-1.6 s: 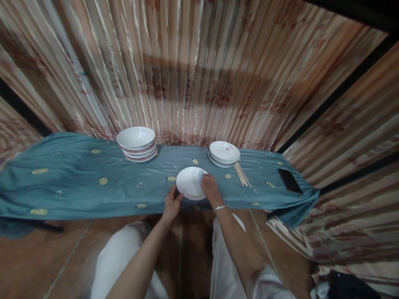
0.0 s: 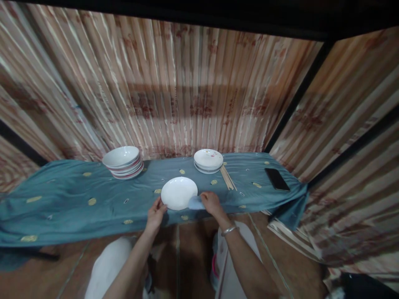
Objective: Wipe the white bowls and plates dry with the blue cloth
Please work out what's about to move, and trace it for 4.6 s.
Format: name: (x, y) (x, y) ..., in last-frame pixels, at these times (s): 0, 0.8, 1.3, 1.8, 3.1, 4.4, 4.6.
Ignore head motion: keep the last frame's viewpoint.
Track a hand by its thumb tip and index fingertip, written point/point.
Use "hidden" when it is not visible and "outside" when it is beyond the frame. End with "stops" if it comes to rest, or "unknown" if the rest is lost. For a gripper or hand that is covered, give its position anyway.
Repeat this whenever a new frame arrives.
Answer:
white plate: (180, 193) (199, 164) (205, 158) (208, 157) stops
light blue cloth: (196, 203) (214, 181) (214, 173) (213, 175) (139, 171) (168, 198) (178, 202)
white bowl with blue flower pattern: (121, 158) (121, 158) (121, 158) (121, 158) (121, 158) (158, 180) (161, 185)
left hand: (169, 204)/(164, 196) (190, 171)/(184, 166) (196, 159)/(193, 157) (198, 163)/(194, 158) (131, 179)/(119, 175) (146, 184)/(150, 181) (151, 188)/(153, 187)
right hand: (202, 196)/(197, 199) (216, 176)/(214, 171) (216, 168)/(214, 163) (214, 168)/(211, 165) (136, 158)/(139, 157) (169, 183)/(170, 181) (176, 186)/(176, 192)

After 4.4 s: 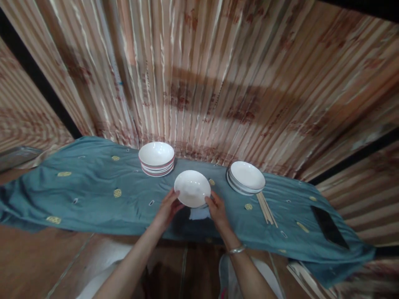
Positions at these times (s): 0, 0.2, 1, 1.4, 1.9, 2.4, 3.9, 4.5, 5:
light blue cloth: (199, 213) (210, 221) (199, 201) (202, 190) (196, 186) (191, 189) (199, 206) (208, 189) (209, 185)
white bowl with blue flower pattern: (192, 189) (194, 195) (199, 200) (198, 199) (200, 200) stops
left hand: (181, 191)/(182, 186) (183, 195)/(183, 192) (187, 197)/(185, 192) (189, 199)/(184, 191) (189, 199)/(185, 191) (190, 200)/(186, 191) stops
right hand: (205, 196)/(202, 190) (211, 201)/(208, 206) (202, 208)/(196, 208) (206, 196)/(201, 196) (198, 193)/(193, 184) (194, 196)/(189, 187) (204, 210)/(203, 213) (209, 192)/(207, 197) (209, 189)/(204, 186)

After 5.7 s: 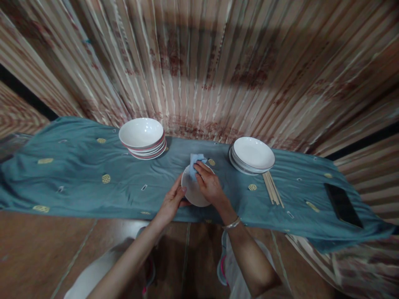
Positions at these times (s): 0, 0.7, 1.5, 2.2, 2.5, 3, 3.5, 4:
light blue cloth: (196, 164) (182, 170) (183, 186) (192, 190) (197, 178) (193, 172) (184, 179) (186, 191)
left hand: (188, 186)/(183, 173) (184, 186)/(181, 174) (179, 181)/(181, 174) (183, 184)/(181, 174) stops
right hand: (196, 174)/(191, 165) (186, 183)/(178, 175) (185, 192)/(184, 200) (196, 194)/(199, 202) (197, 185)/(197, 190) (194, 182)/(187, 176) (188, 190)/(180, 185) (194, 201)/(187, 200)

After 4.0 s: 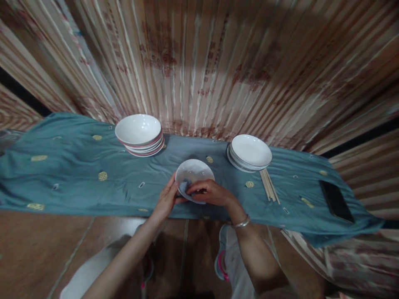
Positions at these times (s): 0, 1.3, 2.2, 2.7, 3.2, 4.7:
light blue cloth: (184, 189) (206, 165) (191, 163) (182, 174) (188, 193) (186, 183)
right hand: (191, 198)/(185, 197) (211, 175)/(203, 169) (194, 173)/(187, 164) (185, 188)/(178, 182) (193, 199)/(188, 201) (187, 194)/(184, 192)

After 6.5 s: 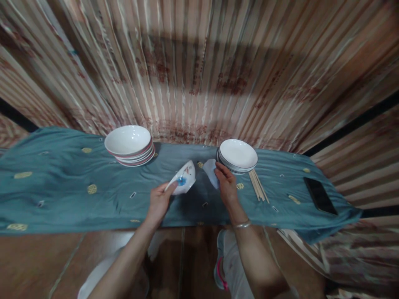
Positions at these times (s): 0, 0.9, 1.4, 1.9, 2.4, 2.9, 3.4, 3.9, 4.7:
light blue cloth: (211, 172) (183, 158) (190, 159) (191, 165) (190, 171) (185, 184) (176, 185) (173, 183) (174, 174)
white bowl with blue flower pattern: (183, 179) (178, 180) (178, 178) (174, 176) (171, 178) (170, 178) (171, 176) (178, 174) (182, 175)
left hand: (180, 183)/(179, 184) (170, 176)/(176, 177) (164, 176)/(170, 174) (158, 177)/(164, 169) (156, 177)/(164, 170) (155, 176)/(163, 169) (155, 178)/(165, 172) (161, 178)/(174, 176) (163, 176)/(171, 175)
right hand: (215, 169)/(214, 164) (184, 174)/(180, 160) (193, 168)/(188, 160) (189, 175)/(189, 164) (180, 186)/(188, 171) (172, 200)/(185, 180) (163, 215)/(165, 193) (166, 207)/(160, 192) (168, 194)/(161, 180)

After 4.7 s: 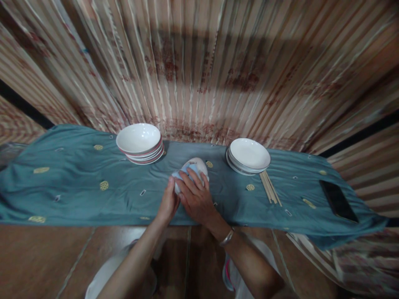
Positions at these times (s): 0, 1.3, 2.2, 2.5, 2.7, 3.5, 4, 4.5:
light blue cloth: (185, 174) (198, 160) (203, 158) (204, 159) (204, 160) (201, 178) (198, 178) (198, 172)
white bowl with blue flower pattern: (192, 174) (191, 180) (191, 178) (191, 178) (190, 177) (185, 176) (180, 178) (179, 179)
left hand: (174, 175)/(181, 174) (179, 176)/(188, 178) (177, 175)/(184, 175) (176, 174)/(182, 175) (175, 174)/(182, 175) (167, 174)/(176, 170) (164, 176)/(173, 169) (163, 178)/(172, 170)
right hand: (179, 194)/(172, 179) (201, 173)/(196, 160) (206, 168)/(201, 159) (207, 167)/(202, 160) (208, 168)/(202, 161) (204, 171)/(199, 165) (199, 176)/(196, 168) (195, 181)/(195, 170)

